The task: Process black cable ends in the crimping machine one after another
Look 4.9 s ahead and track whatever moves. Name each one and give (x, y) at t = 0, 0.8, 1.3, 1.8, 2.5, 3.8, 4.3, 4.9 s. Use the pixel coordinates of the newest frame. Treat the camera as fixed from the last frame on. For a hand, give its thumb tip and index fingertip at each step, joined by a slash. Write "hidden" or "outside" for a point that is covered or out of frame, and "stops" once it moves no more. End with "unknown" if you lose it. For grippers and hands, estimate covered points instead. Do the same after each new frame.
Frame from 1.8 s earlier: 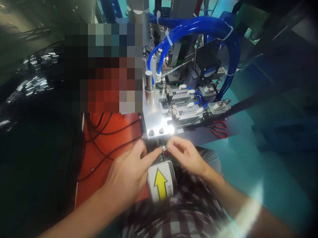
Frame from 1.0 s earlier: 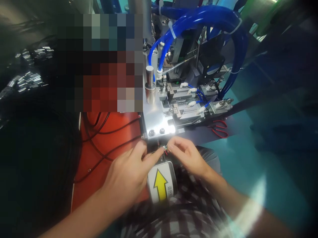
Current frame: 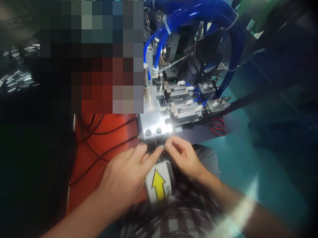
left hand: (147, 160)/(159, 148) (142, 161)/(160, 148) (143, 160)/(159, 148) (141, 161)/(159, 149) stops
right hand: (166, 144)/(170, 153) (165, 143)/(169, 152) (165, 144)/(166, 149) (169, 142)/(168, 145) (167, 142)/(168, 151) (168, 146)/(168, 151) (165, 143)/(168, 151) (163, 155)/(165, 159)

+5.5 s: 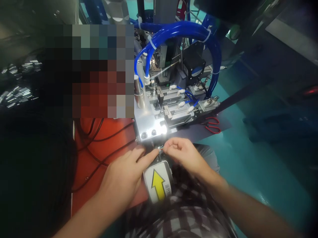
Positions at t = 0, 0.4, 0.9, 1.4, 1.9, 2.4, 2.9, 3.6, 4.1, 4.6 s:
black cable: (94, 157) (94, 156) (96, 156) (95, 157) (96, 158) (96, 157) (95, 156) (87, 154) stops
left hand: (138, 162)/(156, 151) (139, 161)/(156, 152) (142, 161)/(155, 152) (144, 161)/(154, 152) (140, 160)/(156, 151) (141, 161)/(155, 151) (139, 160)/(151, 154) (121, 171)/(136, 164) (121, 169)/(136, 163) (123, 168)/(136, 161)
right hand: (164, 149)/(167, 153) (161, 143)/(165, 153) (163, 143)/(167, 152) (166, 140)/(167, 152) (163, 145)/(165, 152) stops

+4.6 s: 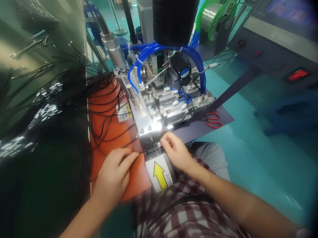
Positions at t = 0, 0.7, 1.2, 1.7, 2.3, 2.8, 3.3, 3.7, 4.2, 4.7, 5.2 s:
black cable: (101, 152) (104, 152) (103, 151) (105, 140) (118, 139) (113, 140) stops
black cable: hidden hidden hidden hidden hidden (90, 204) (105, 201) (108, 191) (114, 179) (96, 190) (101, 188)
left hand: (128, 161)/(139, 155) (133, 161)/(141, 152) (126, 168)/(134, 156) (121, 156)/(130, 143) (100, 156)/(113, 140) (80, 211)/(80, 218) (77, 190)/(81, 186) (66, 160)/(62, 140) (89, 135)/(80, 125) (150, 176)/(155, 183) (161, 161)/(161, 167)
right hand: (161, 139)/(166, 146) (161, 140)/(166, 147) (166, 139)/(167, 147) (184, 154)/(184, 162) (185, 167)/(188, 174) (183, 187)/(189, 191) (183, 236)/(168, 200) (164, 199)/(154, 206) (169, 185)/(163, 189) (170, 171)/(166, 165) (163, 158)/(166, 165)

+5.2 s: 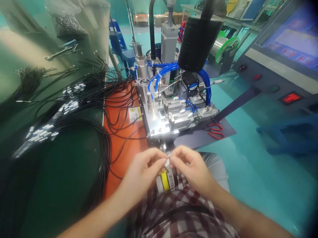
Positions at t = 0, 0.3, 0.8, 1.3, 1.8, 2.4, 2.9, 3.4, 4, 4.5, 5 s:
left hand: (168, 159)/(168, 165) (165, 156)/(166, 156) (167, 156)/(166, 159) (168, 157)/(165, 160) (169, 163)/(166, 165) (166, 160)/(163, 166) (164, 155)/(160, 163) stops
right hand: (169, 158)/(172, 164) (166, 157)/(169, 164) (169, 154)/(169, 156) (167, 156)/(168, 158) (169, 156)/(169, 161) (167, 156)/(168, 159) (162, 155)/(165, 158) (163, 156)/(165, 158) (161, 156)/(165, 160) (164, 156)/(166, 160) (162, 154)/(167, 162)

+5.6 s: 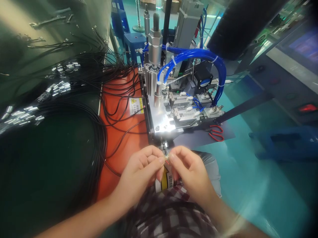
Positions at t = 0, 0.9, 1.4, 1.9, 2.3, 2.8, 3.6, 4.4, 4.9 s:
black cable: (113, 171) (114, 172) (114, 172) (111, 168) (114, 163) stops
left hand: (168, 157)/(164, 165) (168, 158)/(164, 165) (171, 162)/(166, 172) (162, 156)/(162, 157) (156, 150)/(160, 149) (155, 152)/(164, 145) (150, 152)/(164, 144) (154, 153)/(165, 145) (153, 155)/(164, 145)
right hand: (168, 153)/(171, 163) (171, 153)/(171, 163) (169, 158)/(176, 169) (173, 146)/(180, 156) (170, 141)/(174, 148) stops

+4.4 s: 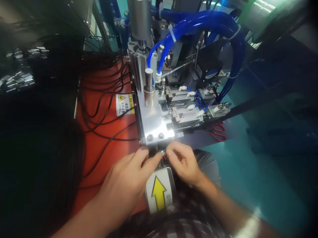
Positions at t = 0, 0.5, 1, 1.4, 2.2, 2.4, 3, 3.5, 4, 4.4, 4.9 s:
left hand: (147, 167)/(161, 154) (146, 169)/(161, 155) (146, 170)/(161, 154) (146, 170)/(161, 154) (146, 174)/(161, 155) (146, 173)/(161, 154) (146, 172)/(161, 154) (147, 173)/(161, 154) (147, 167)/(160, 155) (148, 166)/(162, 154) (148, 165)/(161, 155)
right hand: (167, 151)/(170, 160) (167, 149)/(171, 159) (167, 150)/(170, 157) (168, 154)/(169, 159) (172, 149)/(173, 154) (169, 153)/(170, 156) (167, 153)/(171, 156) (166, 147)/(170, 156) (169, 149)/(167, 151) (168, 150)/(168, 154) (167, 148)/(169, 156)

